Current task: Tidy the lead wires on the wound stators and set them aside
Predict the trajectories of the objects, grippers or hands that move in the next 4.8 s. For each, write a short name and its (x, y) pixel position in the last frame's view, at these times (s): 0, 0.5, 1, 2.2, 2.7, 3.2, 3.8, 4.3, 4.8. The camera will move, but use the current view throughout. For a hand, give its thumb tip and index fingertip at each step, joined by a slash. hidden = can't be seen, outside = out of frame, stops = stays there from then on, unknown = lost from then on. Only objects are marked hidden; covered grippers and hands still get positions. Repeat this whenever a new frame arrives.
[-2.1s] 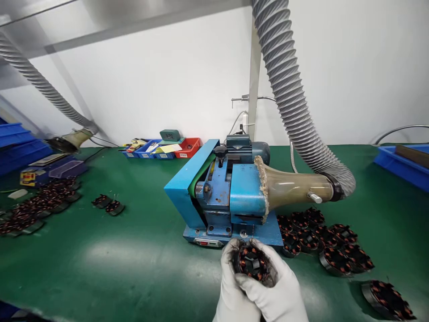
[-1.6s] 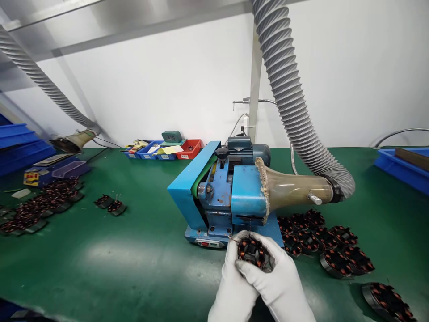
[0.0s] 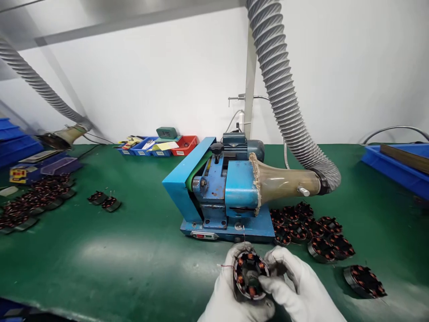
black stator with copper windings: (251, 276) (252, 279) (257, 285) (237, 222) (218, 256) (212, 286) (205, 283) (122, 189) (122, 189)
black stator with copper windings: (282, 236) (282, 236) (282, 236) (282, 236) (282, 236) (282, 236) (282, 236) (283, 256) (257, 293)
left hand: (261, 275)/(247, 250) (266, 270)/(256, 250) (263, 298)/(261, 251) (248, 229)/(241, 215) (208, 254)/(228, 246) (208, 262)/(222, 253) (213, 296)/(204, 260) unknown
right hand: (259, 276)/(268, 279) (268, 282)/(258, 239) (265, 243)/(257, 242) (239, 221)/(240, 215) unknown

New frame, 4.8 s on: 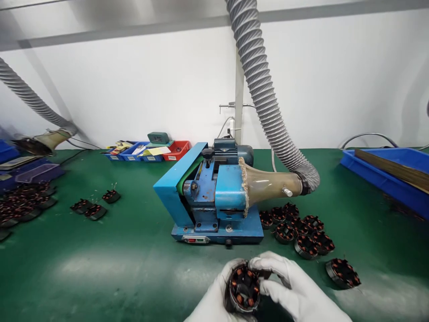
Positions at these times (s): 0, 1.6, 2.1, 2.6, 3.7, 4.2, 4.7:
black stator with copper windings: (244, 289) (237, 261) (236, 275) (235, 268) (233, 241) (235, 254) (230, 261)
left hand: (251, 286)/(249, 262) (248, 279)/(236, 240) (258, 300)/(242, 251) (246, 281)/(235, 244) (231, 240)/(230, 228) (244, 256)/(232, 235) (217, 271)/(233, 258)
right hand: (265, 282)/(253, 266) (243, 257)/(240, 240) (258, 255)/(252, 242) (253, 236)/(252, 227) (223, 243)/(225, 230) (231, 255)/(232, 236) (230, 275)/(229, 247)

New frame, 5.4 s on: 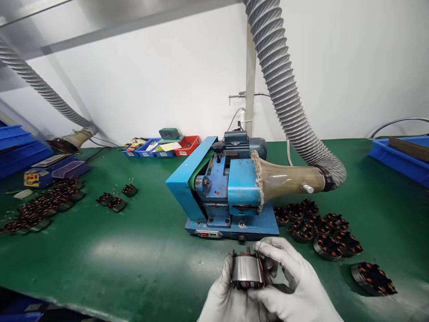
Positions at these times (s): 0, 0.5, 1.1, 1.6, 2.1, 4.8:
black stator with copper windings: (247, 270) (249, 281) (249, 260) (248, 228) (247, 253) (124, 205)
black stator with copper windings: (302, 232) (302, 232) (302, 232) (302, 232) (302, 232) (258, 282)
left hand: (232, 253)/(262, 255) (237, 256)/(250, 259) (260, 271)/(244, 236) (256, 228)/(242, 214) (250, 248)/(239, 232) (271, 287)/(249, 248)
right hand: (258, 291)/(256, 249) (284, 254)/(273, 235) (251, 260)/(252, 231) (241, 221)/(243, 214) (241, 248)/(247, 232) (317, 227)/(311, 237)

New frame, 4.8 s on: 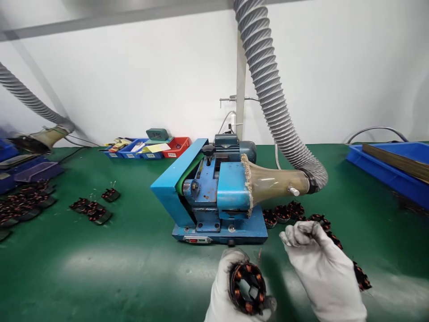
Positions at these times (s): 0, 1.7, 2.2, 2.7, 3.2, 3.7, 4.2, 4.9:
black stator with copper windings: (247, 287) (243, 275) (235, 252) (236, 238) (237, 236) (237, 232) (238, 256) (230, 282)
left hand: (259, 293)/(238, 253) (260, 300)/(241, 248) (251, 263)/(233, 237) unknown
right hand: (302, 230)/(297, 240) (248, 251)/(245, 248) (237, 251)/(237, 230) (229, 235)/(230, 224) (232, 227)/(230, 224) (233, 224)/(229, 222) (237, 248)/(233, 239) (239, 288)/(234, 252)

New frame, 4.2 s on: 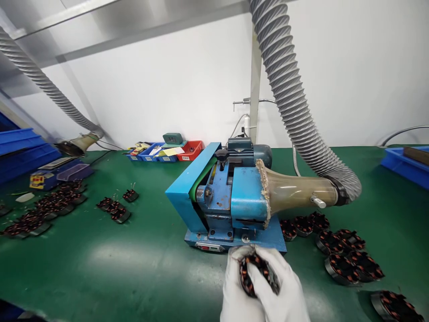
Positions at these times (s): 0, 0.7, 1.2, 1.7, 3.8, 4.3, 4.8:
black stator with copper windings: (256, 276) (255, 305) outside (262, 321) (119, 225) stops
black stator with copper windings: (342, 270) (342, 270) (342, 270) hidden (336, 290) outside (259, 278)
left hand: (253, 260)/(251, 250) (245, 317)/(255, 272) (239, 269)/(261, 279) outside/(247, 268) unknown
right hand: (252, 262)/(247, 250) (256, 310)/(250, 268) (302, 260)/(288, 256) (316, 249)/(307, 243) (321, 292)/(321, 289) (282, 300)/(278, 294) (258, 277)/(257, 247)

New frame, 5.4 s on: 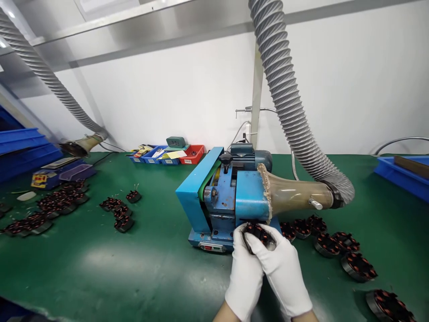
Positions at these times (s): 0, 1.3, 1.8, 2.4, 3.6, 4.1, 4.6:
black stator with copper windings: (258, 238) hidden (255, 243) (254, 287) (262, 321) (258, 299) outside
right hand: (248, 236)/(251, 232) (309, 240)/(302, 235) (245, 242)/(247, 229) (261, 300)/(258, 260) (269, 316)/(280, 303) (279, 309)/outside (279, 264)/(277, 267)

